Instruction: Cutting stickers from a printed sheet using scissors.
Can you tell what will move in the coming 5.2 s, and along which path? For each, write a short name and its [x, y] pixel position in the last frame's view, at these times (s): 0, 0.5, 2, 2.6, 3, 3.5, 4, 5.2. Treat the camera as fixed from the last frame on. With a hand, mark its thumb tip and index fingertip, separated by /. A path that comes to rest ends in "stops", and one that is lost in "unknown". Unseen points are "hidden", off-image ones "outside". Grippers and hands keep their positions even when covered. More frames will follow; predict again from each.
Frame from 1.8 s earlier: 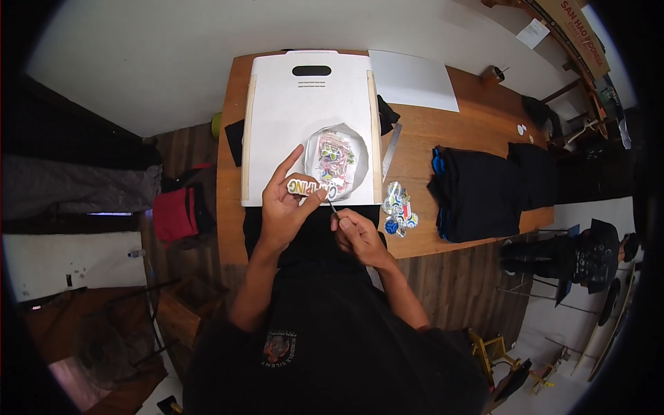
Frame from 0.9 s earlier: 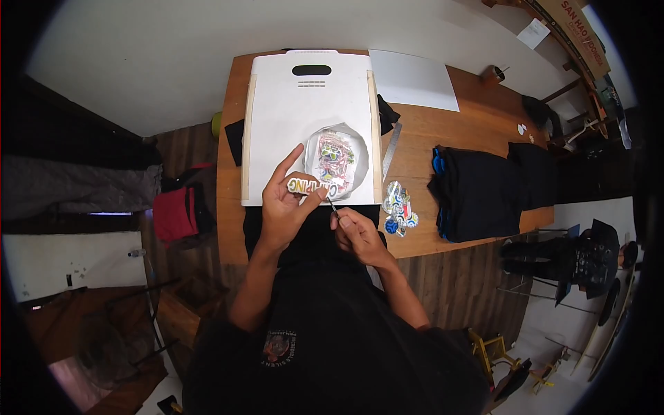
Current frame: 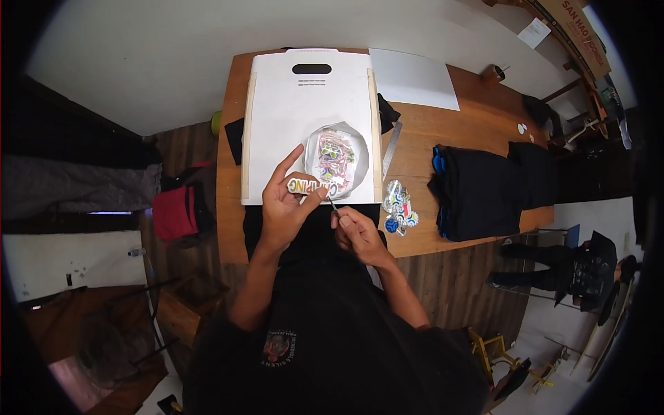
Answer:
black thread snip scissors: [335, 210] hidden [335, 210] [335, 209] [344, 212] [359, 189] [353, 190] [331, 205]

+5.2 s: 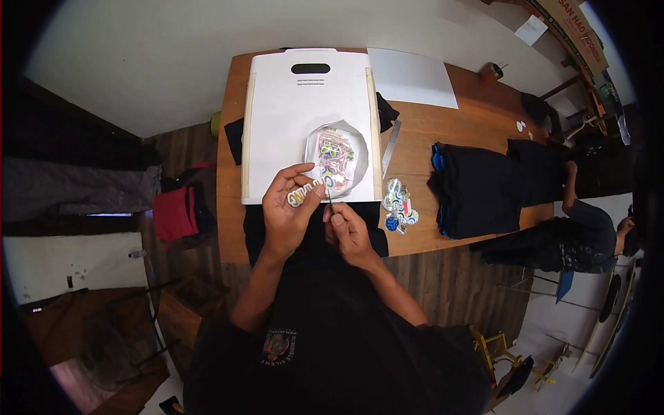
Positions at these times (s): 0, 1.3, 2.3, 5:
right hand: [330, 213]/[319, 218] [329, 213]/[319, 219] [329, 213]/[321, 218] [333, 223]/[327, 233]

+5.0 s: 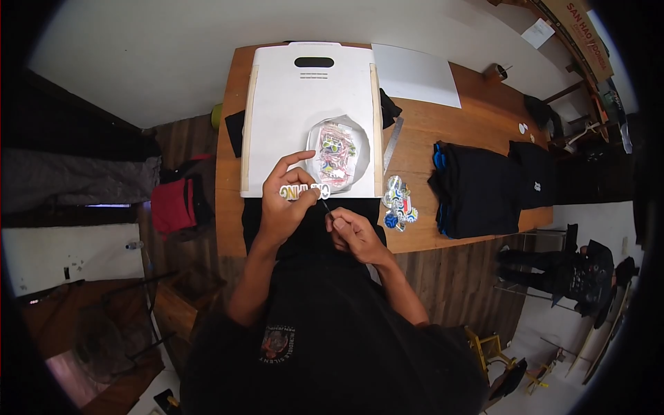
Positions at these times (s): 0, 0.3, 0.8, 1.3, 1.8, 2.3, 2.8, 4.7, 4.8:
white CAMPING lettering sticker: [304, 192] [304, 192] [308, 185] [315, 189] [318, 189] [320, 189] [319, 192] [325, 197] [325, 197]
black thread snip scissors: [328, 211] [328, 211] [347, 203] [339, 199] [344, 197] [359, 189] [347, 194] [339, 196] [339, 196]
left hand: [313, 190]/[309, 152] [313, 190]/[309, 152] [317, 179]/[310, 153] [323, 184]/[321, 163] [322, 186]/[324, 175] [323, 188]/[321, 172] [322, 185]/[322, 177] [323, 181]/[323, 184] [323, 181]/[323, 185]
right hand: [331, 219]/[325, 228] [332, 219]/[325, 228] [347, 210]/[332, 215] [342, 201]/[326, 209] [345, 201]/[330, 207] [340, 188]/[335, 186] [346, 193]/[329, 194] [343, 198]/[325, 205] [343, 198]/[326, 204]

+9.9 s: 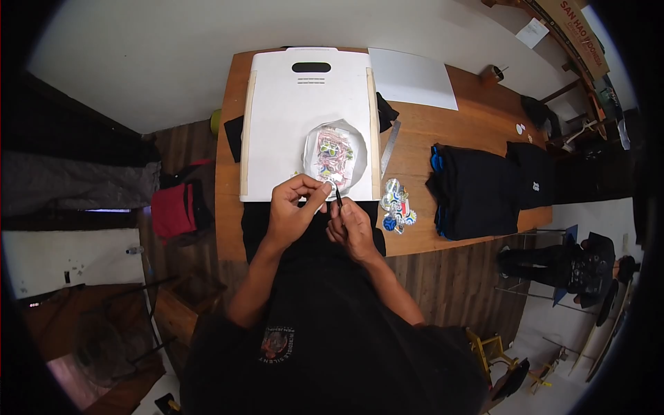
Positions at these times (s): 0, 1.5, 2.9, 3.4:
white CAMPING lettering sticker: [325, 195] [322, 193] [309, 187] [311, 187]
black thread snip scissors: [339, 200] [359, 189] [335, 202] [334, 203]
right hand: [342, 201]/[329, 213] [340, 189]/[338, 189] [339, 198]/[320, 205] [337, 200]/[320, 206]

